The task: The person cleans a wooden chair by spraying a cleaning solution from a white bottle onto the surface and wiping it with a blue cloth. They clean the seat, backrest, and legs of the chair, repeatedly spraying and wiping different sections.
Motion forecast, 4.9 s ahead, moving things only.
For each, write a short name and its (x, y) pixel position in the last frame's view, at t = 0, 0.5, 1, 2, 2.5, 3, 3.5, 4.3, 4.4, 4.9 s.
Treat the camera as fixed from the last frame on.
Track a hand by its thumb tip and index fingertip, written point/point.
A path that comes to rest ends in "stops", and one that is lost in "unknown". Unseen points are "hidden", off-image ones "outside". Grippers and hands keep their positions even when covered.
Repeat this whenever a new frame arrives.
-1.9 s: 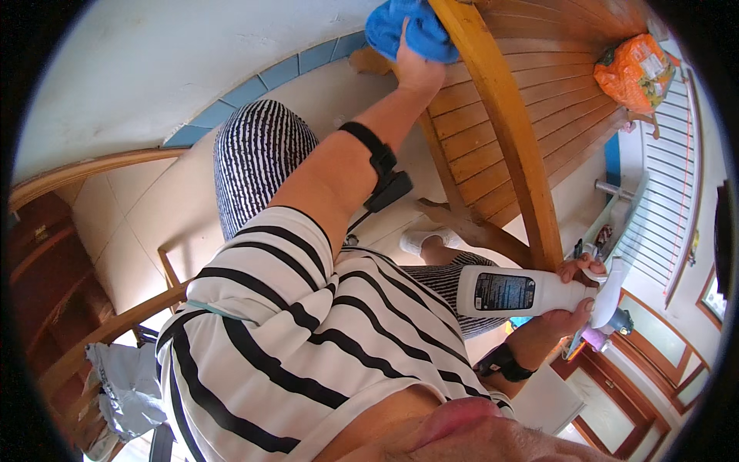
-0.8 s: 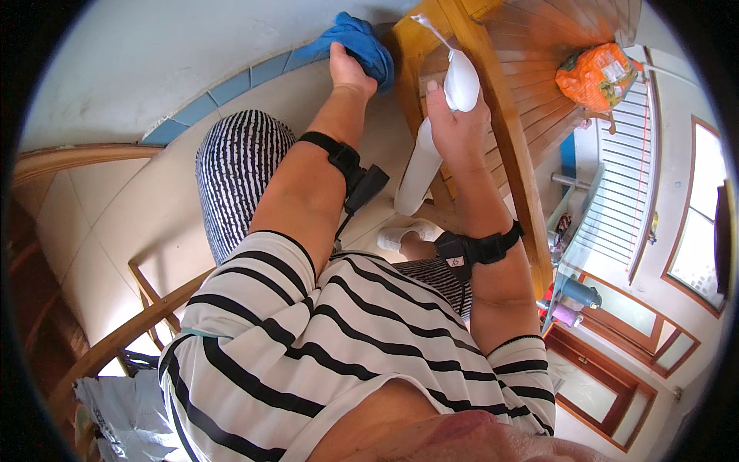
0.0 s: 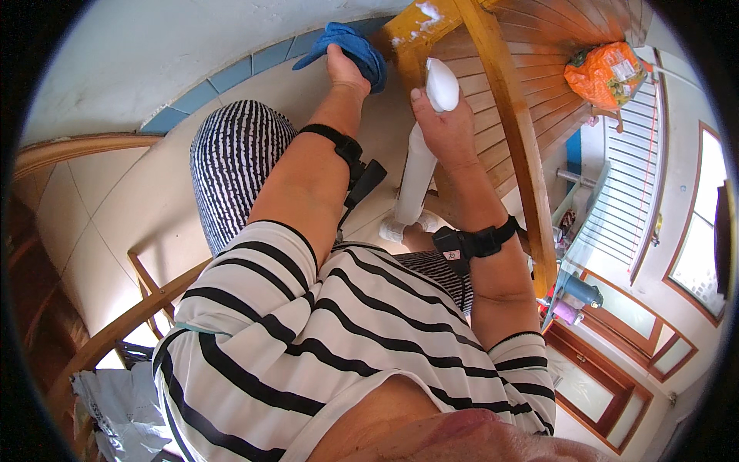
blue cloth: (351, 50) (416, 22) (400, 27) (364, 49) (401, 60) (417, 139) (419, 80) (437, 54) (435, 65) (440, 67)
white spray bottle: (425, 139) (514, 211) (531, 266) (531, 270) (530, 271) (531, 258) (536, 261) (542, 252) stops
left hand: (331, 44)/(349, 36) (447, 41)/(450, 41) (438, 37)/(428, 24) (386, 45)/(380, 48) (420, 66)/(418, 63) (435, 146)/(433, 150) (446, 100)/(445, 94) (435, 81)/(432, 82) (436, 81)/(434, 79) (428, 50)/(428, 53)
right hand: (412, 95)/(428, 88) (552, 183)/(562, 140) (589, 251)/(578, 224) (588, 255)/(577, 226) (584, 260)/(574, 228) (582, 247)/(572, 214) stops

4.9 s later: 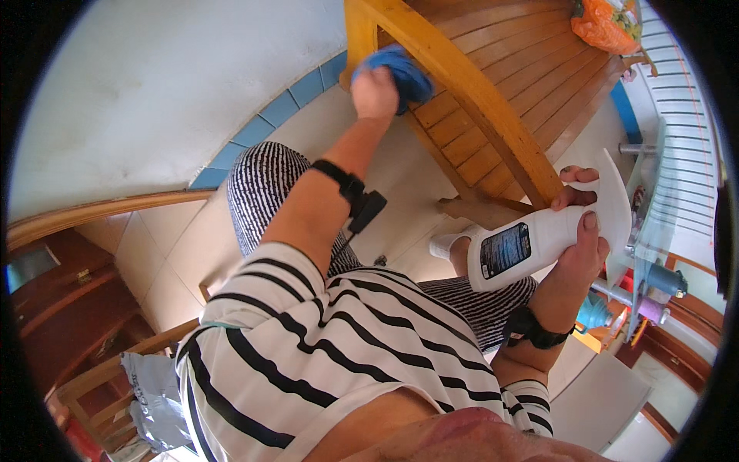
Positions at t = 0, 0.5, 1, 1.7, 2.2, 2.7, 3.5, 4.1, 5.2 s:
blue cloth: (401, 74) (480, 102) (487, 107) (514, 206) (491, 161) (493, 172) (501, 144) outside hidden
white spray bottle: (543, 237) (543, 240) (544, 238) (580, 308) (567, 344) (557, 340) (576, 341) (579, 343) (579, 331)
left hand: (379, 64)/(385, 66) (487, 118)/(496, 92) (489, 123)/(503, 92) (528, 188)/(551, 162) (547, 221)/(575, 203) (475, 115)/(510, 103) (516, 77)/(539, 65) unknown
right hand: (586, 215)/(583, 173) (580, 215)/(586, 174) (580, 203)/(591, 163) (642, 323)/(650, 272) (613, 370)/(625, 325) (604, 357)/(610, 319) (630, 350)/(637, 306) (631, 347)/(642, 296) (628, 320)/(637, 274)

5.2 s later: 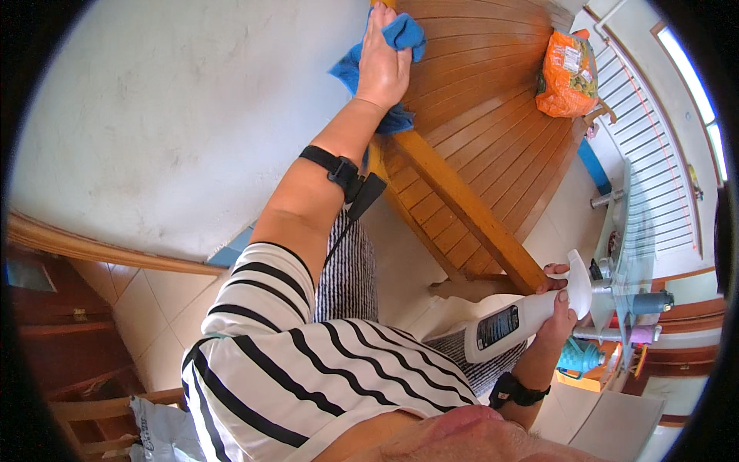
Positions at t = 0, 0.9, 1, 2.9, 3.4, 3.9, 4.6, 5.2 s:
blue cloth: (390, 58) (339, 137) (340, 137) (400, 23) (390, 94) (382, 119) (398, 100) (409, 107)
white spray bottle: (525, 316) (390, 156) (390, 155) (535, 265) (529, 282) (527, 298) (520, 292) (525, 292)
left hand: (402, 50)/(390, 14) (314, 123)/(335, 113) (316, 122)/(336, 113) outside (386, 99)/(371, 68) (370, 124)/(366, 95) (379, 74)/(391, 55) (412, 88)/(418, 77)
right hand: (559, 292)/(562, 266) (379, 106)/(396, 91) (381, 104)/(398, 89) (575, 216)/(583, 180) (565, 241)/(572, 214) (564, 265)/(572, 242) (559, 266)/(559, 242) (549, 274)/(552, 243)

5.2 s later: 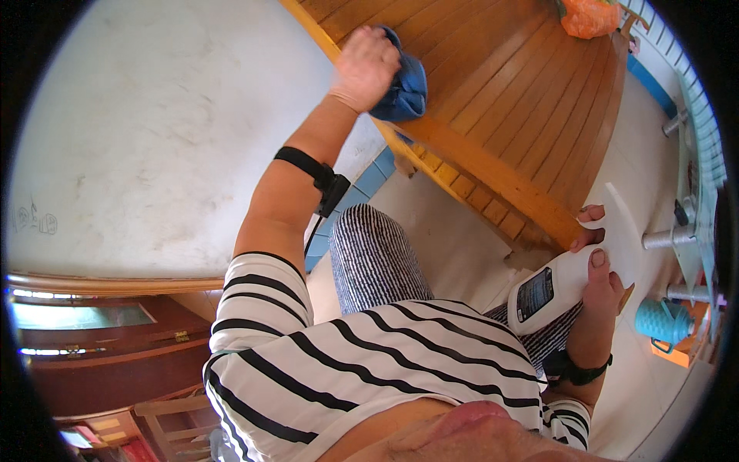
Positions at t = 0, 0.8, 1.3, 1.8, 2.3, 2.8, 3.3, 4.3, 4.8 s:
blue cloth: (402, 85) outside outside (301, 115) (292, 209) (314, 219) (322, 226) (275, 208) (319, 207)
white spray bottle: (568, 277) (570, 278) (569, 278) (537, 120) outside (396, 31) (421, 65) (433, 139) (443, 162)
left hand: (395, 64)/(394, 52) outside outside (265, 95)/(268, 78) (266, 193)/(282, 179) (290, 204)/(305, 188) (301, 208)/(317, 194) (243, 210)/(261, 182) (281, 190)/(315, 174)
right hand: (594, 253)/(601, 204) (574, 263)/(581, 210) (570, 273)/(577, 216) (506, 26)/outside outside outside outside (395, 62)/(406, 59) (412, 87)/(422, 87)

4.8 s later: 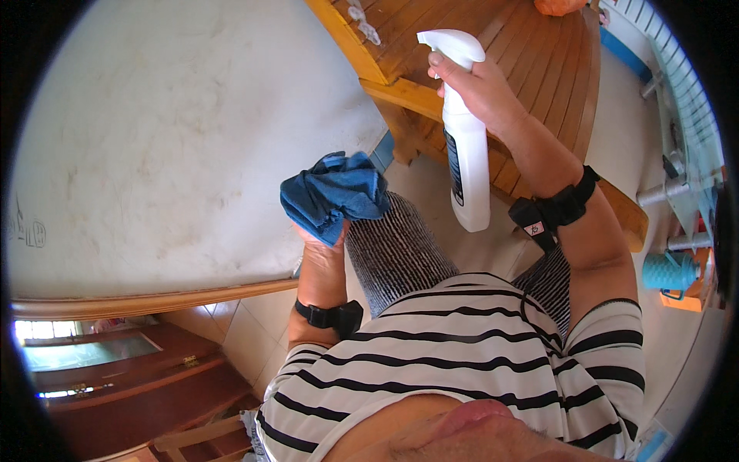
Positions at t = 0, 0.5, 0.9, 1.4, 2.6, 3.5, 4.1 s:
blue cloth: (335, 194) (340, 174) (382, 77) (370, 76) (354, 19) (331, 8) (379, 82)
white spray bottle: (464, 133) (489, 142) (568, 200) (569, 204) (569, 207) stops
left hand: (292, 181)/(328, 160) (302, 160)/(323, 147) (393, 74)/(406, 60) (367, 47)/(369, 22) (340, 4)/outside outside (397, 70)/(409, 56)
right hand: (431, 60)/(433, 63) (469, 75)/(464, 71) (586, 153)/(580, 114) (594, 185)/(578, 139) (591, 202)/(574, 152) stops

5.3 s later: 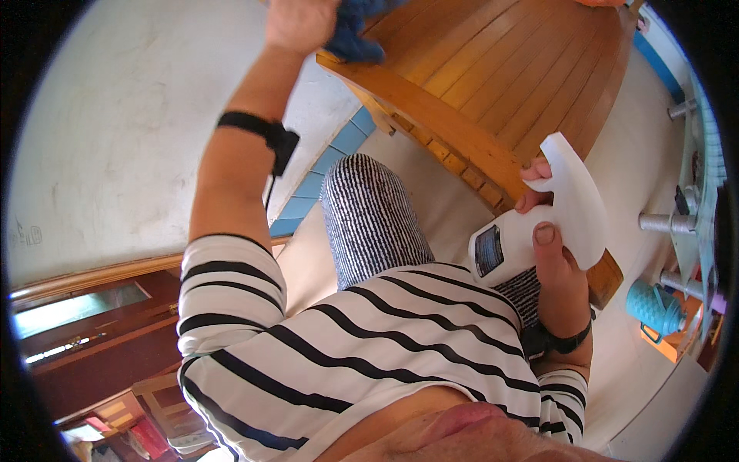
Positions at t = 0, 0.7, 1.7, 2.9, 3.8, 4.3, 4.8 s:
blue cloth: (352, 25) (357, 54) (458, 131) (432, 145) (532, 241) (547, 277) (443, 328)
white spray bottle: (529, 233) (514, 238) (523, 256) (652, 329) (660, 308) (670, 284) (653, 272)
left hand: outside (336, 41)/(343, 27) (422, 103)/(425, 82) (430, 125)/(433, 111) (540, 275)/(568, 269) (536, 255)/(534, 235) (416, 347)/(403, 340)
right hand: (536, 227)/(547, 157) (529, 224)/(545, 152) (588, 249)/(584, 171) unknown

